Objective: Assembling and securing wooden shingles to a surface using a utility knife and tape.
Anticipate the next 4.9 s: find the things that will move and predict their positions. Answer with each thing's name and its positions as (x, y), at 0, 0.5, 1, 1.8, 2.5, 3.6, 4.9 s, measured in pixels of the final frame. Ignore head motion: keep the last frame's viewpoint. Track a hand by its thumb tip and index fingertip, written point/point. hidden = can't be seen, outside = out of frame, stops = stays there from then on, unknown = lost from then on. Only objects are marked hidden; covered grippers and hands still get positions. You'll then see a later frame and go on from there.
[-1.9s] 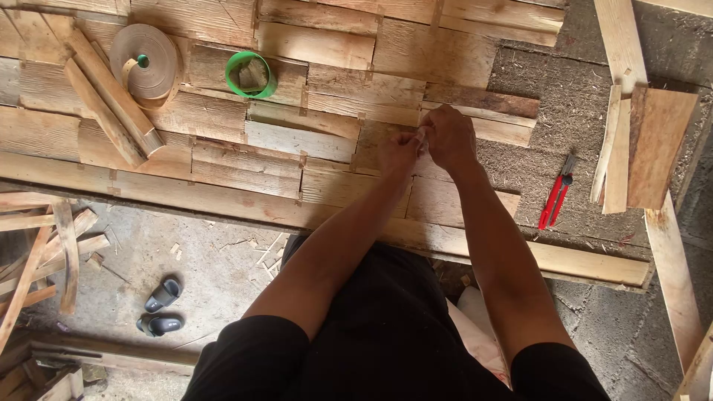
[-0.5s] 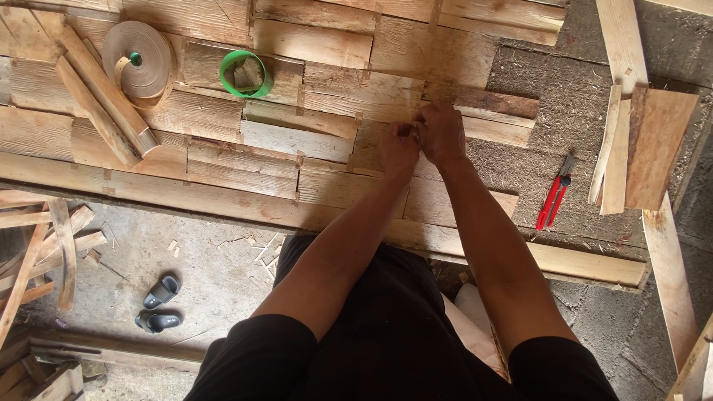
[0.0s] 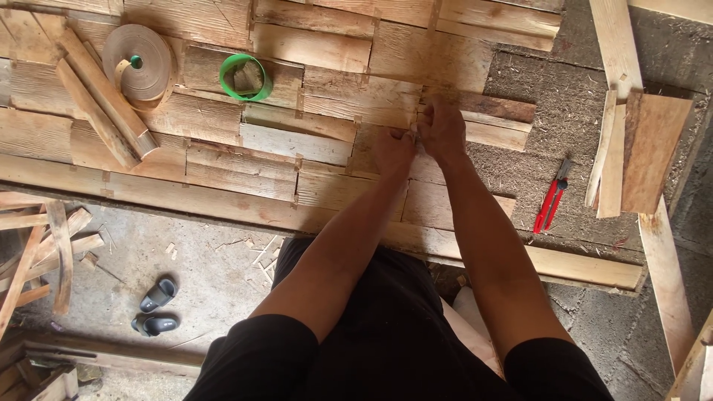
red utility knife: (554, 196) (554, 196) (554, 196) (554, 196) (564, 197) (444, 140) (549, 178)
short strip of brown paper tape: (416, 129) (418, 130) (418, 129) (418, 135) (414, 137) (409, 140) (375, 139)
left hand: (410, 134)/(403, 137) (412, 133)/(403, 139) (414, 131)/(403, 138) (407, 139)/(402, 134) (410, 144)/(408, 132) (408, 141)/(404, 130) (376, 139)/(367, 126)
right hand: (418, 123)/(427, 111) (412, 122)/(429, 112) (413, 124)/(429, 112) (423, 127)/(433, 120) (552, 196)/(567, 190) (444, 140)/(444, 132) (546, 176)/(553, 183)

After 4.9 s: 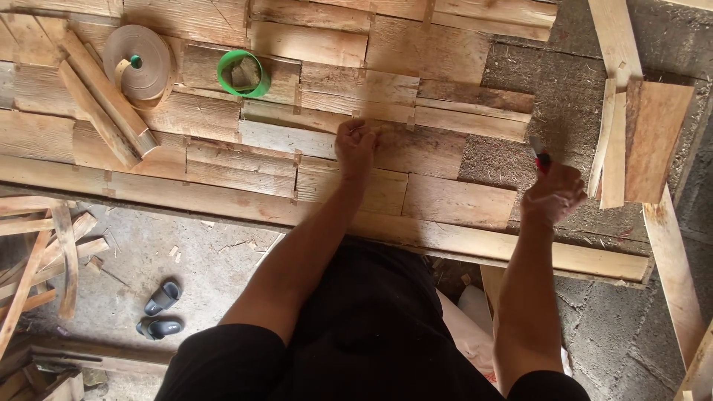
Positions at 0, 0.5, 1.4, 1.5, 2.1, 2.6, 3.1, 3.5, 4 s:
red utility knife: (544, 167) (556, 178) stops
short strip of brown paper tape: (371, 133) (369, 178) (366, 254) (363, 261) (374, 261) (396, 226) (398, 213) stops
left hand: (372, 132)/(363, 120) (373, 174)/(363, 159) (361, 263)/(361, 240) (357, 271)/(358, 248) (382, 252)/(378, 245) (399, 214)/(397, 219) (393, 213)/(395, 216) (394, 211)/(392, 216) (395, 208)/(392, 213)
right hand: (541, 166)/(548, 173) (501, 169)/(499, 166) (374, 248)/(375, 246) (371, 254)/(371, 252) (375, 275)/(380, 272) (399, 232)/(403, 229) (398, 210)/(399, 205) stops

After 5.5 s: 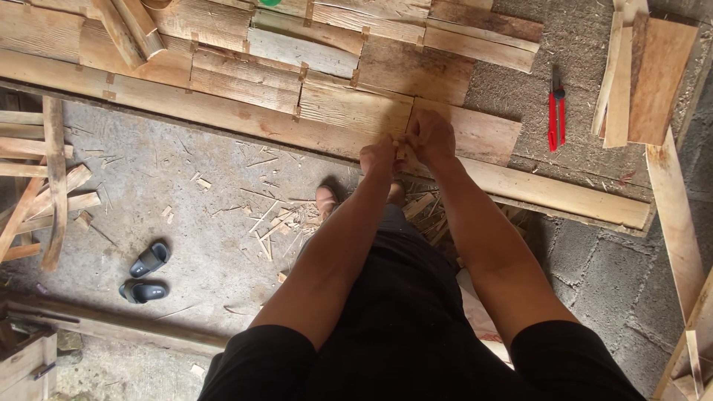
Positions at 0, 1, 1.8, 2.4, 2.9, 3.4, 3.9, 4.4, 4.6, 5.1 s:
red utility knife: (557, 109) (557, 109) (551, 119) (495, 140) (440, 148) (438, 148) (436, 150) (437, 155) (448, 154) (540, 124)
short strip of brown paper tape: (402, 144) (402, 153) (400, 156) (402, 155) (403, 155) (400, 155) (399, 156) (398, 157) (397, 158) (343, 149)
left hand: (386, 137)/(390, 152) (399, 154)/(397, 155) (397, 153)/(397, 156) (400, 151)/(401, 154) (399, 149)/(401, 151) (399, 148)/(401, 151) (398, 149)/(399, 150) (398, 151)/(397, 151) (396, 148)/(396, 149) (336, 141)/(335, 142)
right hand: (404, 138)/(417, 132) (408, 142)/(416, 137) (544, 140)/(562, 129) (501, 152)/(505, 138) (458, 155)/(452, 139) (459, 155)/(450, 140) (457, 155)/(447, 143) (460, 159)/(449, 145) (469, 160)/(460, 150) (534, 145)/(551, 128)

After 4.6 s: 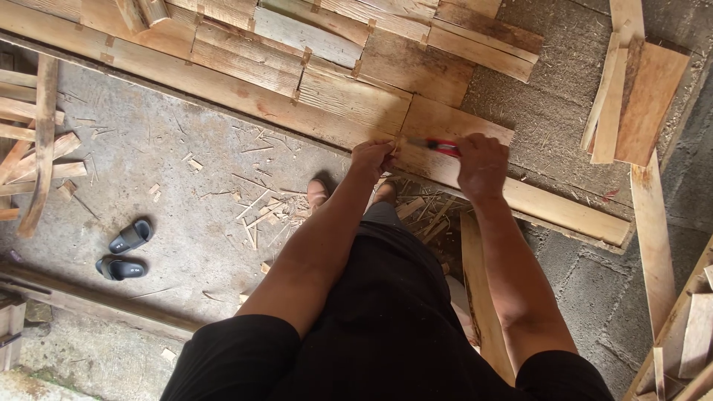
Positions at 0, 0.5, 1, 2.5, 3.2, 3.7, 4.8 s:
red utility knife: (442, 147) (535, 126) (534, 132) (534, 132) (534, 132) hidden hidden
short strip of brown paper tape: (393, 150) (339, 137) (320, 155) (402, 153) (429, 65) (430, 8) (427, 19)
left hand: (392, 141)/(392, 142) (332, 128)/(331, 129) (317, 148)/(318, 151) (402, 157)/(396, 139) (430, 70)/(425, 80) (430, 12)/(427, 26) (427, 17)/(422, 28)
right hand: (463, 156)/(455, 145) (528, 147)/(547, 131) (390, 136)/(402, 138) (407, 158)/(411, 156) (435, 60)/(441, 60) outside (429, 15)/(432, 13)

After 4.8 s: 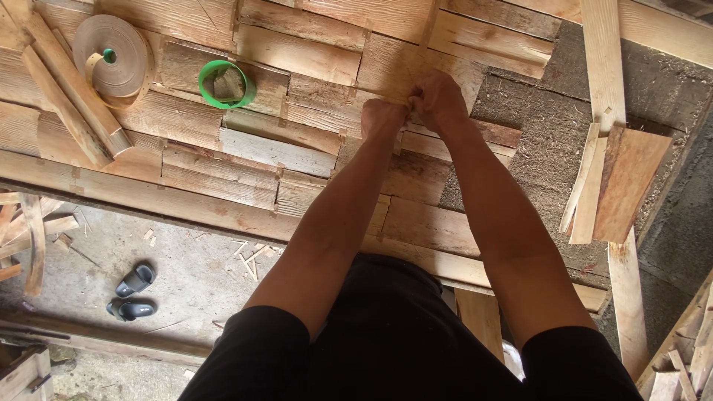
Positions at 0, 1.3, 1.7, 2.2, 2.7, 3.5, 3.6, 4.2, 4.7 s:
red utility knife: hidden hidden hidden hidden (516, 227) (481, 160) (462, 138) (439, 111) (436, 111)
short strip of brown paper tape: (410, 106) (410, 103) (405, 109) (396, 115) (400, 119) (400, 113) stops
left hand: (410, 104)/(405, 117) (412, 99)/(403, 119) (387, 94)/(396, 114) (383, 94)/(394, 112) (401, 106)/(398, 113) (402, 121)/(390, 119) (403, 121)/(388, 122) (405, 114)/(402, 119) (407, 110)/(404, 114)
right hand: (413, 101)/(415, 99) (415, 96)/(428, 83) (409, 104)/(423, 88) (500, 133)/(506, 131) (510, 224)/(534, 217) (472, 157)/(477, 137) (452, 138)/(459, 120) (440, 115)/(442, 105) (437, 112)/(440, 101)

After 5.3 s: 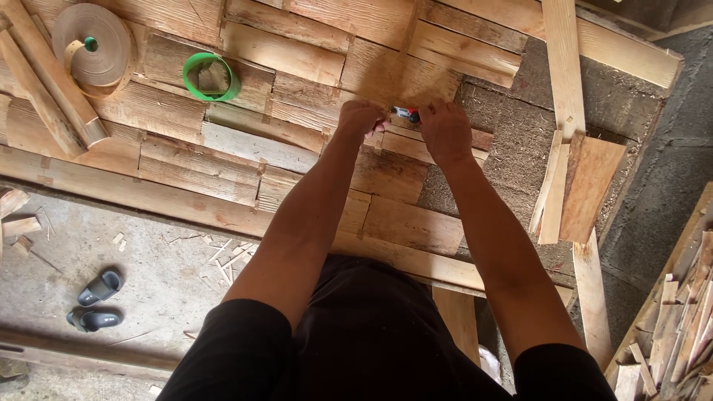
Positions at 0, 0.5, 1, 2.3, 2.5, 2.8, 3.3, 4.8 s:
red utility knife: (419, 117) (506, 203) (521, 231) stops
short strip of brown paper tape: (388, 116) (365, 127) (392, 189) (398, 213) (397, 209) (390, 196) hidden hidden
left hand: (382, 112)/(383, 113) (351, 115)/(359, 121) (392, 184)/(393, 198) (397, 215)/(388, 220) (396, 208)/(394, 204) (392, 199)/(381, 186) (344, 201)/(333, 191) (309, 133)/(292, 98)
right hand: (423, 122)/(426, 113) (499, 203)/(513, 194) (466, 198)/(467, 195) (400, 218)/(406, 220) (400, 217)/(407, 215) (400, 222)/(407, 219) (428, 221)/(433, 219) (365, 154)/(378, 154)

